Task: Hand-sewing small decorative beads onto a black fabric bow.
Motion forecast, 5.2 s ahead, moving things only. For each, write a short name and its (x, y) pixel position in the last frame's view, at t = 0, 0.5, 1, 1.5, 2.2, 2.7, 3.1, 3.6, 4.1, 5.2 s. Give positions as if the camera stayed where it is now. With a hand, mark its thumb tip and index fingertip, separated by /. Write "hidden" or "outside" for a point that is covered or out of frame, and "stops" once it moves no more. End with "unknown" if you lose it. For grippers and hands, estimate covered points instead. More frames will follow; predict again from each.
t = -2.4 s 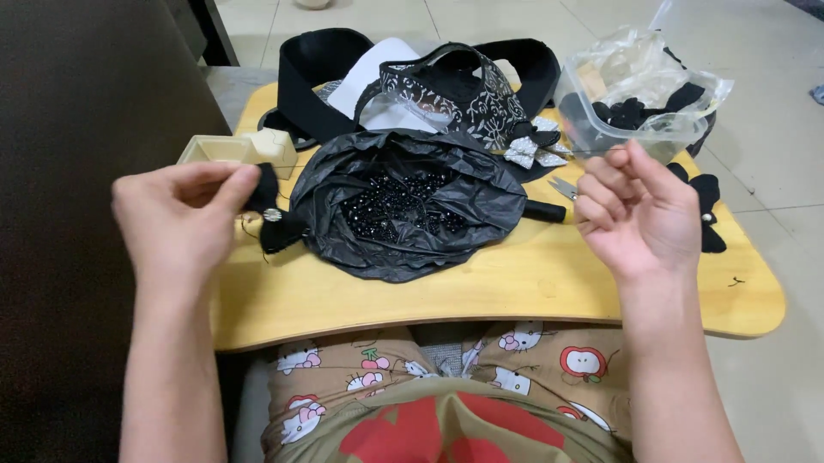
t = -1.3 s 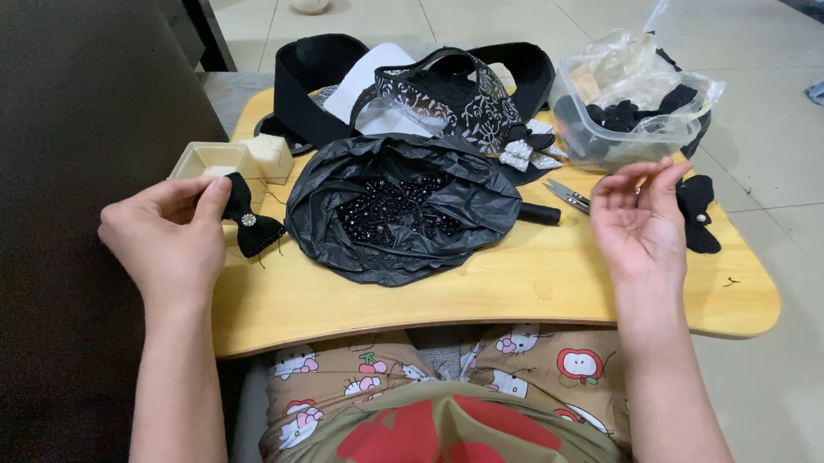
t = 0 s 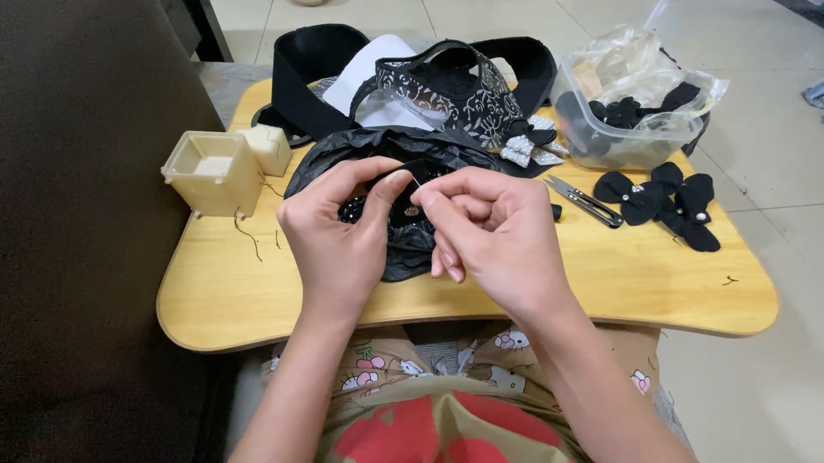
black fabric bow with rhinestone: (411, 208) (414, 208) (416, 211) (419, 209) (421, 224) (400, 234) (267, 228) (365, 252) (411, 226) (433, 215)
sewing needle with black thread: (417, 184) (420, 183) (424, 182) (428, 183) (438, 188) (435, 189) (434, 190) (432, 191) hidden (472, 177)
left hand: (398, 176)/(395, 168) (401, 179)/(399, 167) (406, 177)/(403, 169) (410, 179)/(407, 170) (419, 188)/(423, 180) (400, 202)/(405, 191) (251, 183)/(260, 177) (369, 207)/(375, 205) (378, 168)/(404, 191) (340, 201)/(339, 180)
right hand: (425, 203)/(417, 212) (429, 204)/(421, 213) (433, 202)/(422, 211) (435, 200)/(424, 211) (424, 209)/(446, 195) (570, 131)/(566, 137) (641, 143)/(626, 159) (448, 204)/(440, 197) (451, 198)/(450, 210) (474, 180)/(470, 197)

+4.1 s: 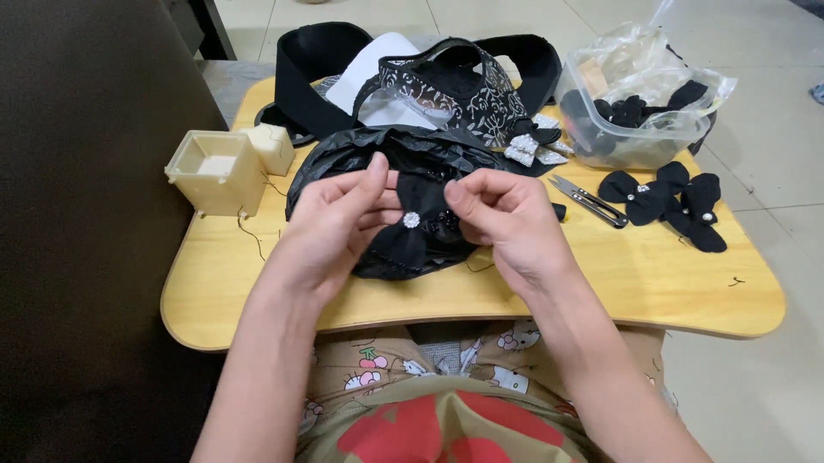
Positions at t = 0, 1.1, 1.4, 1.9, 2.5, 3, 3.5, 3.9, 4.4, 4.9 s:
black fabric bow with rhinestone: (412, 221) (435, 211) (427, 215) (412, 224) (407, 224) (403, 235) (404, 248) stops
sewing needle with black thread: hidden (473, 172) (469, 174) (462, 185) (458, 190) (455, 194) (442, 207) stops
left hand: (380, 163)/(405, 186) (341, 196)/(341, 176) (276, 189)/(271, 171) (411, 179)/(417, 181) (413, 195)/(408, 191) (418, 206)/(413, 204) (426, 223)/(424, 220) (429, 222)/(428, 218) stops
right hand: (453, 193)/(452, 205) (476, 175)/(472, 192) (466, 181)/(462, 195) (448, 192)/(447, 204) (440, 206)/(444, 218) (473, 182)/(457, 186) (453, 192)/(446, 199) (449, 197)/(444, 204) stops

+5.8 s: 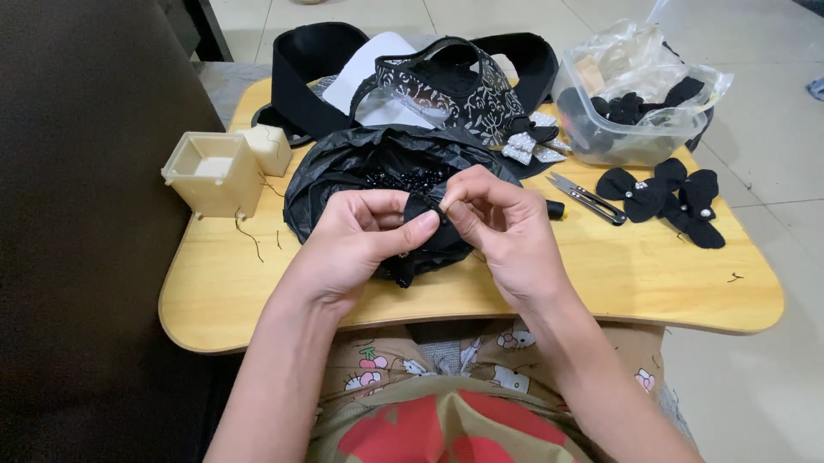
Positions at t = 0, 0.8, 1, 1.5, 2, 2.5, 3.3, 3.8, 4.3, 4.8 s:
black fabric bow with rhinestone: (409, 250) (404, 245) (404, 246) (401, 244) (378, 215) (250, 235) (348, 255) (379, 272) stops
sewing needle with black thread: (440, 211) (428, 199) (428, 199) (424, 192) (494, 159) (605, 146) (539, 157) (417, 235) stops
left hand: (436, 224)/(432, 217) (422, 217)/(420, 210) (421, 215)/(418, 209) (419, 213)/(417, 206) (390, 221)/(385, 220) (266, 236)/(258, 239) (358, 223)/(366, 226) (398, 254)/(403, 253) stops
right hand: (441, 198)/(441, 204) (438, 204)/(436, 190) (435, 202)/(433, 190) (442, 187)/(424, 179) (503, 155)/(492, 158) (620, 138)/(608, 146) (547, 164)/(536, 155) (436, 227)/(427, 227) stops

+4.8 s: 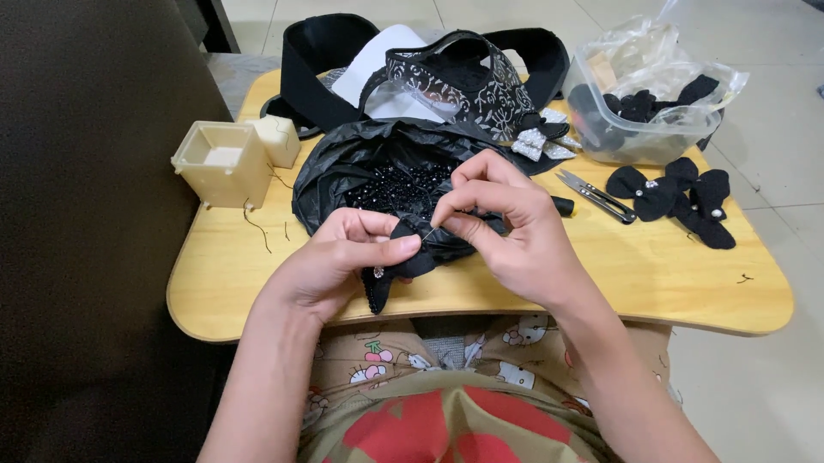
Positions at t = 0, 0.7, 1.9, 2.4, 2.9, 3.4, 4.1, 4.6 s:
black fabric bow with rhinestone: (386, 269) (387, 274) (394, 233) (317, 197) (255, 193) (260, 200) (411, 215) (426, 249)
sewing needle with black thread: (429, 234) (430, 248) (429, 198) (586, 152) (634, 163) hidden hidden (446, 204)
left hand: (409, 252)/(414, 250) (412, 257)/(416, 261) (411, 195)/(402, 193) (297, 152)/(296, 157) (228, 158)/(236, 156) (242, 167)/(248, 164) (413, 175)/(402, 171) (442, 208)/(434, 194)
right hand: (444, 224)/(438, 224) (441, 236)/(437, 240) (438, 211)/(440, 219) (599, 147)/(598, 156) (651, 160)/(642, 160) (673, 168)/(667, 162) (444, 181)/(441, 177) (448, 215)/(450, 219)

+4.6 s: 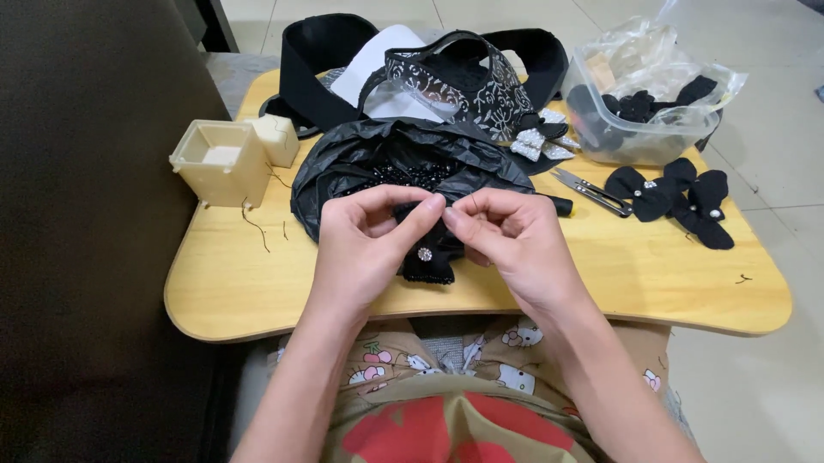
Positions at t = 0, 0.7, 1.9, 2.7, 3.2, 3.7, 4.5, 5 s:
black fabric bow with rhinestone: (425, 251) (408, 259) (275, 246) stops
sewing needle with black thread: (445, 206) (467, 201) (549, 185) (472, 190) (470, 196) (471, 195) (459, 204) (458, 201)
left hand: (441, 209)/(433, 196) (400, 214)/(395, 201) (250, 215)/(245, 212) (387, 236)/(424, 234) (414, 220)/(424, 219) (448, 214)/(437, 217) (438, 176)/(430, 180) (448, 181)/(440, 183)
right hand: (447, 216)/(449, 220) (472, 201)/(474, 205) (561, 186)/(554, 185) (482, 187)/(469, 193) (480, 199)/(468, 204) (481, 200)/(470, 207) (470, 218)/(458, 212) (471, 219)/(457, 214)

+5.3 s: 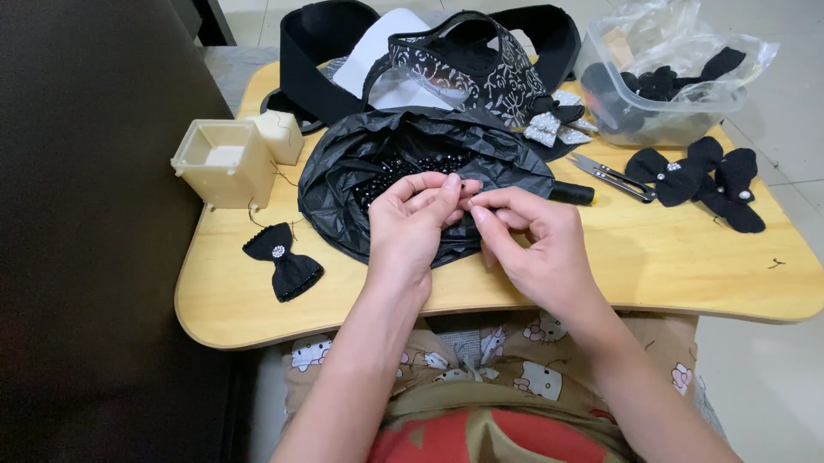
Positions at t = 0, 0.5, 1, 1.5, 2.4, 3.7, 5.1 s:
sewing needle with black thread: (466, 199) (482, 196) (507, 179) (513, 178) (513, 178) (478, 198) (495, 193)
left hand: (457, 177)/(448, 179) (438, 184)/(424, 175) (424, 210)/(421, 204) (429, 222)/(425, 215) (449, 207)/(439, 214) (468, 177)/(453, 172) (460, 211)/(457, 213)
right hand: (479, 218)/(464, 212) (496, 197)/(482, 202) (513, 184)/(501, 193) (518, 190)/(507, 197) (517, 191)/(506, 200) (486, 210)/(470, 218) (510, 196)/(491, 198)

